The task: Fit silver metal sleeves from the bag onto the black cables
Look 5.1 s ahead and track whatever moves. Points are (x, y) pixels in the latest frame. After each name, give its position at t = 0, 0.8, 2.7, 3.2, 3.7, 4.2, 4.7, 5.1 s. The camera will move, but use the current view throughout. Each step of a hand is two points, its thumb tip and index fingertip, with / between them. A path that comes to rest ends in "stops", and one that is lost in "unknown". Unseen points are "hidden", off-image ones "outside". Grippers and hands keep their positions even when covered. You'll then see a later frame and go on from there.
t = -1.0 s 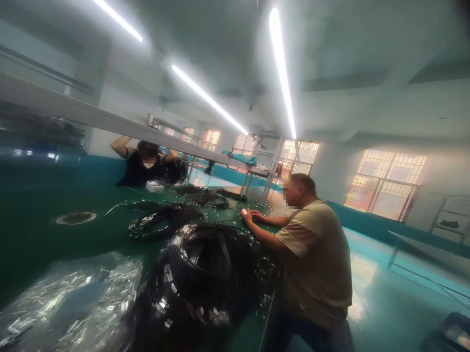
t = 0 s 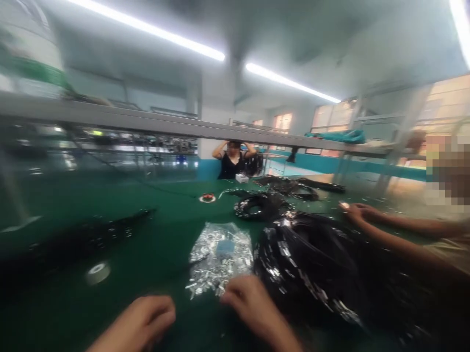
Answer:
small bunch of thin black cables: hidden (140, 292) hidden hidden (147, 281) (141, 289) (142, 287) (128, 301)
left hand: (176, 314)/(162, 341) (203, 309)/(208, 327) unknown
right hand: (222, 296)/(225, 308) (220, 304)/(219, 311) (252, 248)/(250, 246) (261, 246)/(256, 243) (226, 278)/(228, 271) (221, 288)/(223, 280) (220, 290)/(218, 289) (217, 297)/(217, 295)

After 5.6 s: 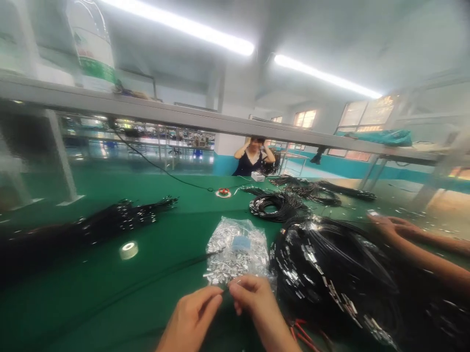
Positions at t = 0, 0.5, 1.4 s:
left hand: (221, 298)/(227, 300) (219, 298)/(225, 296) (232, 283)/(235, 303)

